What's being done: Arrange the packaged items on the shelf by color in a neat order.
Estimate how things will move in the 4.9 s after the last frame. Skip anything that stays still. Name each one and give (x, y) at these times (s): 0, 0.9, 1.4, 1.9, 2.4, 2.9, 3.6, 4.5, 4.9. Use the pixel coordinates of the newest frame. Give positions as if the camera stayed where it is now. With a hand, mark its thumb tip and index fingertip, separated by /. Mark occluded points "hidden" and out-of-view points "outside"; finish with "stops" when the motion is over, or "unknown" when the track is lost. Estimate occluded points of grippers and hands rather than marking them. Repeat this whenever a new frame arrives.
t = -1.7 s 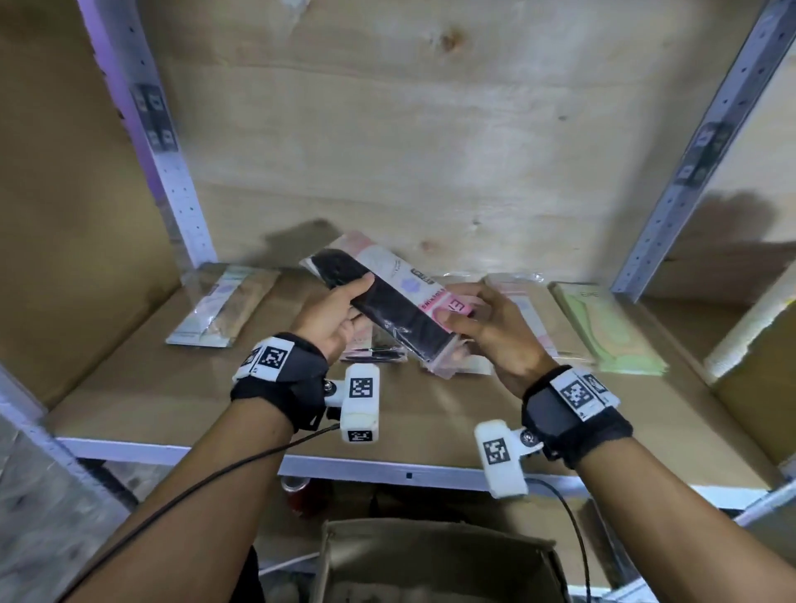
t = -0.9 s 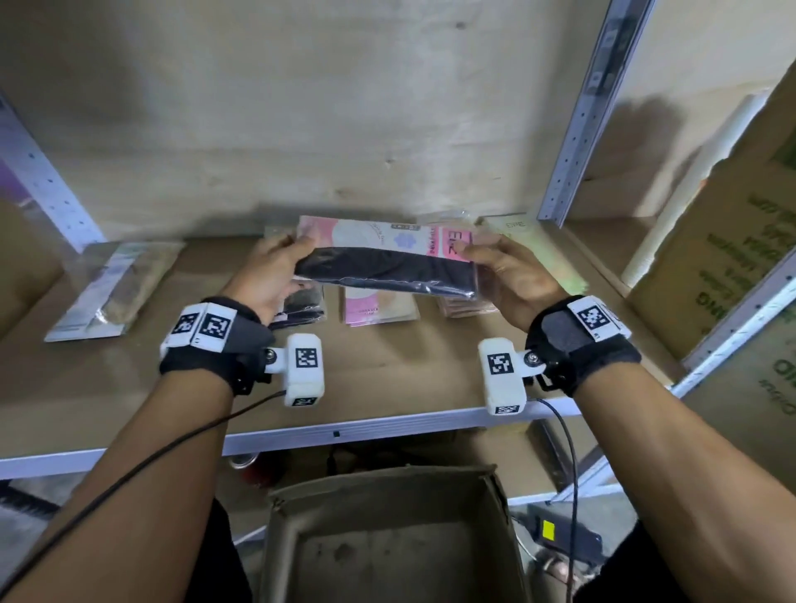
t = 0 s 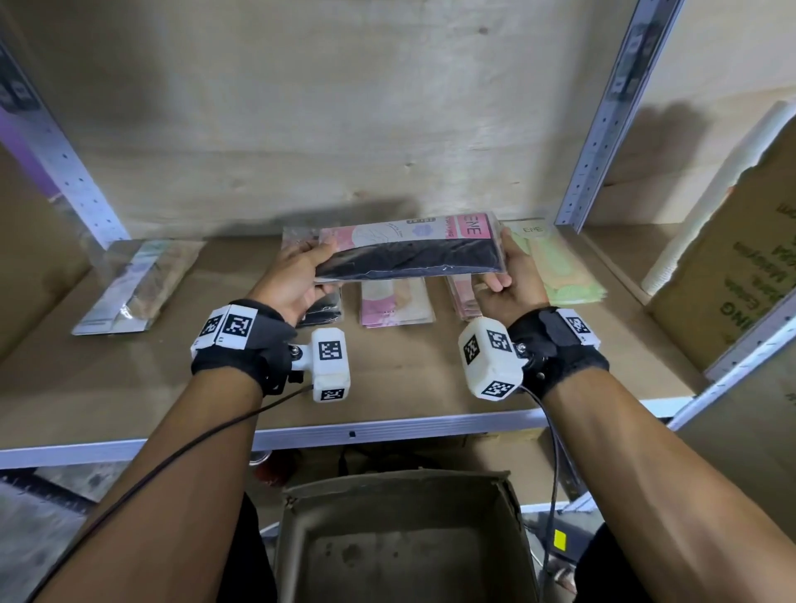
pink packet of black stockings: (410, 247) (402, 232) (365, 291) (329, 249) (297, 261) stops
blue packet of beige fishnet stockings: (139, 285) (139, 285) (139, 285) (139, 285) (139, 285) (139, 285) (139, 285) (140, 284) (220, 274)
left hand: (336, 242)/(337, 245) (375, 255)/(364, 261) (279, 203)/(295, 224) (296, 250)/(299, 267) (287, 296)/(282, 286) (285, 305)/(277, 294) (161, 275)/(161, 277) (113, 287)/(122, 300) (89, 209)/(93, 217)
right hand: (498, 234)/(494, 245) (423, 265)/(447, 243) (419, 301)/(409, 280) (367, 272)/(374, 262) (325, 271)/(331, 278) (322, 283)/(341, 274) (271, 238)/(267, 238) (158, 284)/(161, 282) (266, 263)/(262, 259)

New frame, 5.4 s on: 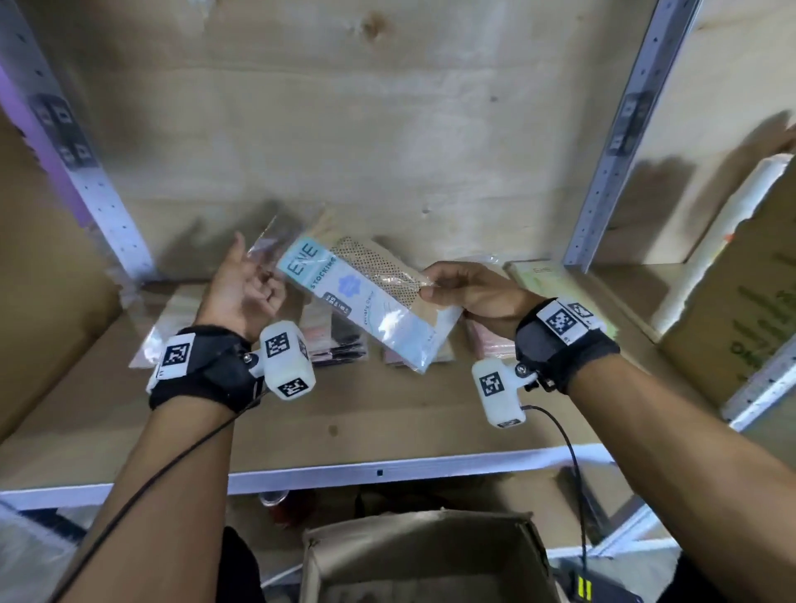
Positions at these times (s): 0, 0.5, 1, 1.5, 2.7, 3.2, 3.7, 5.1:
blue packet of beige fishnet stockings: (368, 292) (410, 272) (411, 295) (413, 303) (414, 310) stops
green packet of pink foot socks: (172, 323) (172, 323) (172, 323) (172, 323) (172, 323) (172, 323) (172, 324) (481, 273)
left hand: (243, 230)/(284, 248) (398, 300)/(389, 287) (395, 307)/(385, 296) (412, 319)/(391, 302) (391, 288)/(383, 299) (184, 288)/(184, 296) (164, 340)/(159, 337) (448, 252)/(449, 262)
right hand: (424, 298)/(418, 290) (436, 289)/(444, 287) (432, 319)/(438, 312) (432, 326)/(449, 307) (436, 325)/(449, 308) (307, 287)/(303, 291) (201, 328)/(209, 328) (510, 290)/(512, 292)

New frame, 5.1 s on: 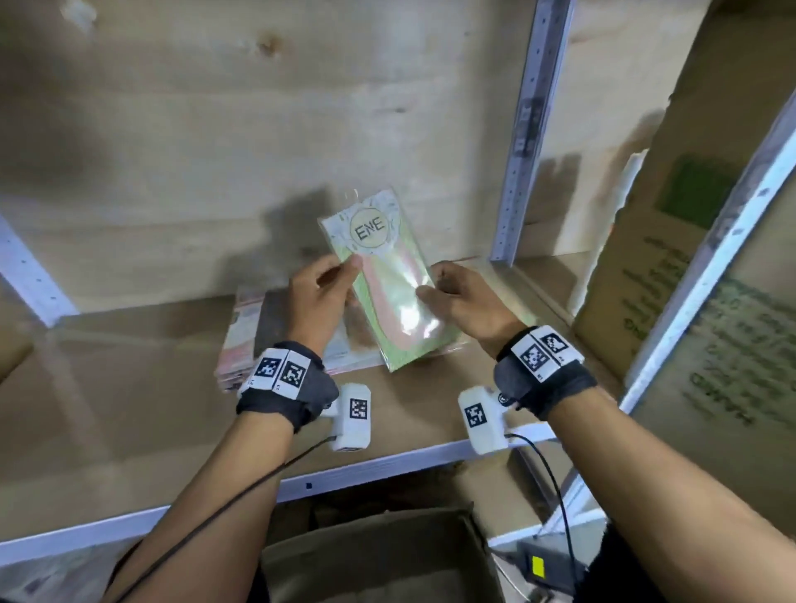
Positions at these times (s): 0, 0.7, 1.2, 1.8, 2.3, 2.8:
green packet of pink foot socks: (388, 279) (424, 338) (431, 309) (444, 273) (488, 265) (495, 285)
left hand: (358, 261)/(361, 270) (373, 266)/(376, 284) (396, 290)/(400, 294) (431, 298)/(425, 293) (482, 285)/(467, 282) (491, 303)/(464, 292)
right hand: (421, 291)/(424, 293) (459, 345)/(457, 349) (456, 320)/(461, 322) (463, 289)/(467, 298) (511, 290)/(520, 280) (523, 306)/(526, 303)

